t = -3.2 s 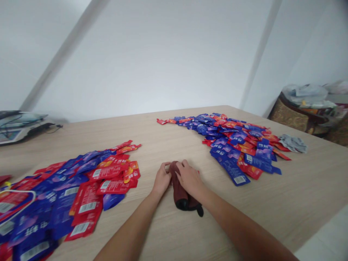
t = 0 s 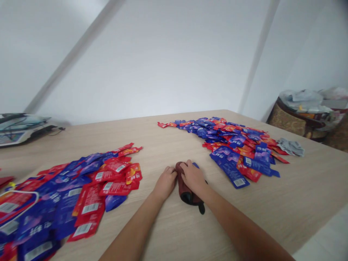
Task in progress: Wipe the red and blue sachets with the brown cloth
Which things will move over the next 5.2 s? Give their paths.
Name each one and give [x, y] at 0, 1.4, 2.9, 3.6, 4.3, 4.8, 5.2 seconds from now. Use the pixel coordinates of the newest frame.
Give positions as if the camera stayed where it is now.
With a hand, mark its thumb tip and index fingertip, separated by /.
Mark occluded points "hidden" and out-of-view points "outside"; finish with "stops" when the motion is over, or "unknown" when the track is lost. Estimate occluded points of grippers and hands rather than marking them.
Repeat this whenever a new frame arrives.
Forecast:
brown cloth: [187, 188] [195, 176] [195, 177] [185, 175] [186, 181] [195, 184] [195, 187]
blue sachet: [195, 166] [178, 168] [115, 159] stops
left hand: [176, 177]/[179, 179] [172, 168]/[172, 170] [150, 161]/[154, 162] [165, 160]/[164, 160] [174, 161]/[175, 165] [185, 175]/[186, 173] [182, 168]/[187, 170]
right hand: [182, 174]/[180, 168] [194, 161]/[193, 155] [194, 161]/[195, 157] [192, 157]/[186, 155] [187, 174]/[182, 160] [193, 167]/[188, 159] [199, 160]/[189, 158]

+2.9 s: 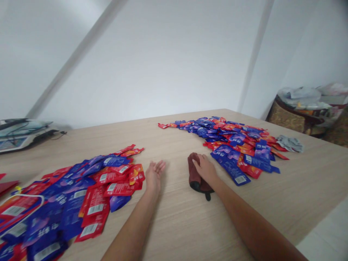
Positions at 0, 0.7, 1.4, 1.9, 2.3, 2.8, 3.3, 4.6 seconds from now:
brown cloth: [197, 176] [187, 174] [188, 179] [197, 182] [198, 185] [182, 169] [182, 165] [172, 157]
left hand: [152, 161]/[156, 162] [167, 160]/[166, 160] [176, 161]/[177, 164] [187, 174]/[188, 172] [183, 167]/[189, 169] [165, 156]/[166, 154] [158, 158]/[156, 148] [139, 149]/[137, 140]
right hand: [195, 160]/[196, 157] [193, 156]/[187, 154] [189, 172]/[183, 159] [195, 165]/[189, 158] [200, 158]/[191, 157] [209, 153]/[209, 145] [211, 155]/[211, 145] [214, 148]/[215, 142]

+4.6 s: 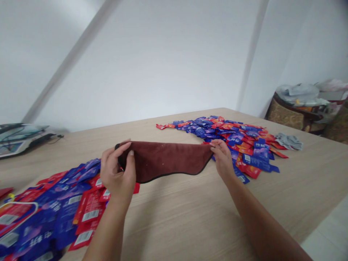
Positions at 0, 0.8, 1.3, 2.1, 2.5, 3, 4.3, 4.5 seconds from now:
brown cloth: [167, 159] [179, 175] [176, 175] [178, 176] [173, 176] [180, 178] [178, 176] [177, 176]
blue sachet: hidden hidden hidden [203, 154] [182, 179] [189, 158] [183, 169] [184, 181]
left hand: [133, 153]/[130, 143] [170, 169]/[173, 165] [170, 170]/[166, 162] [185, 182]/[183, 169] [176, 179]/[176, 166] [177, 178]/[176, 167] unknown
right hand: [212, 149]/[212, 143] [197, 156]/[192, 149] [185, 183]/[177, 174] [202, 161]/[201, 154] [186, 162]/[184, 167] [186, 150]/[183, 153] [183, 181]/[177, 176] [186, 190]/[182, 189]

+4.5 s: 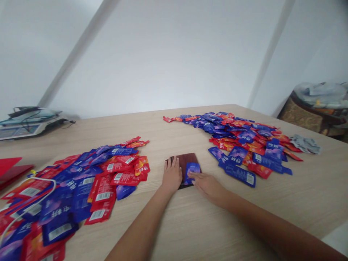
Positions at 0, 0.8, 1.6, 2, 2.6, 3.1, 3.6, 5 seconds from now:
brown cloth: [184, 168] [182, 171] [182, 174] [184, 172] [184, 173] [180, 174] [183, 172] [184, 175]
blue sachet: [191, 173] [184, 155] [180, 160] [181, 156] [190, 150] [182, 161] [202, 153] [137, 172]
right hand: [194, 182]/[189, 181] [185, 162]/[183, 155] [187, 160]/[184, 156] [186, 162]/[182, 155] [197, 148]/[191, 137] [187, 164]/[185, 157] [207, 156]/[202, 146] [169, 148]/[173, 136]

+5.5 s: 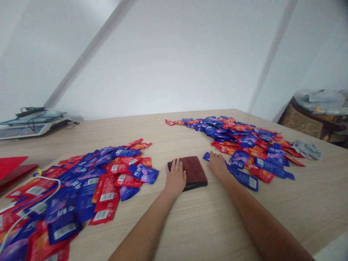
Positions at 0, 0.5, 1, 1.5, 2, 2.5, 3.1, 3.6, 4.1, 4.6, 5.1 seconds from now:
blue sachet: [144, 173] [144, 173] [122, 178] [138, 186] stops
blue sachet: [209, 157] [189, 169] [189, 165] [187, 163] [207, 161] [183, 166] [189, 161] [207, 154] [185, 164] [196, 181] [193, 170]
left hand: [184, 171]/[183, 162] [171, 163]/[169, 159] [145, 160]/[140, 159] [183, 170]/[181, 162] stops
right hand: [210, 161]/[211, 152] [199, 166]/[188, 168] [189, 172]/[187, 162] [187, 171]/[185, 162] [209, 161]/[208, 153] [189, 167]/[182, 156] [190, 168]/[188, 161] [210, 158]/[209, 145] [185, 171]/[185, 161] [203, 201]/[193, 183] [197, 163]/[197, 154]

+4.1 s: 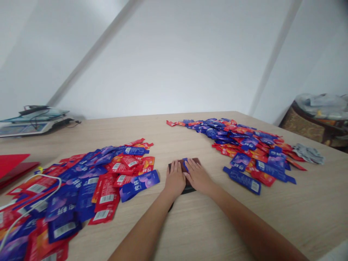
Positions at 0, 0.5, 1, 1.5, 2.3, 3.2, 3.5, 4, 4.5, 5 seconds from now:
brown cloth: [186, 179] [188, 173] [187, 176] [187, 172] [192, 170] [191, 174] [186, 180] [187, 175] [192, 174] [190, 177]
blue sachet: [185, 165] [196, 183] [193, 171] [192, 175] [162, 166] [148, 176] stops
blue sachet: [244, 180] [244, 180] [244, 180] [244, 180] [244, 180] [204, 164] [184, 168] [190, 163] [212, 162] [188, 172]
right hand: [186, 172]/[185, 162] [203, 203]/[194, 185] [198, 165]/[198, 155] [190, 190]/[189, 171] [171, 164]/[169, 155] [206, 159]/[202, 151] [186, 171]/[183, 160] [188, 173]/[187, 163] [215, 169]/[215, 157] [196, 165]/[194, 153]

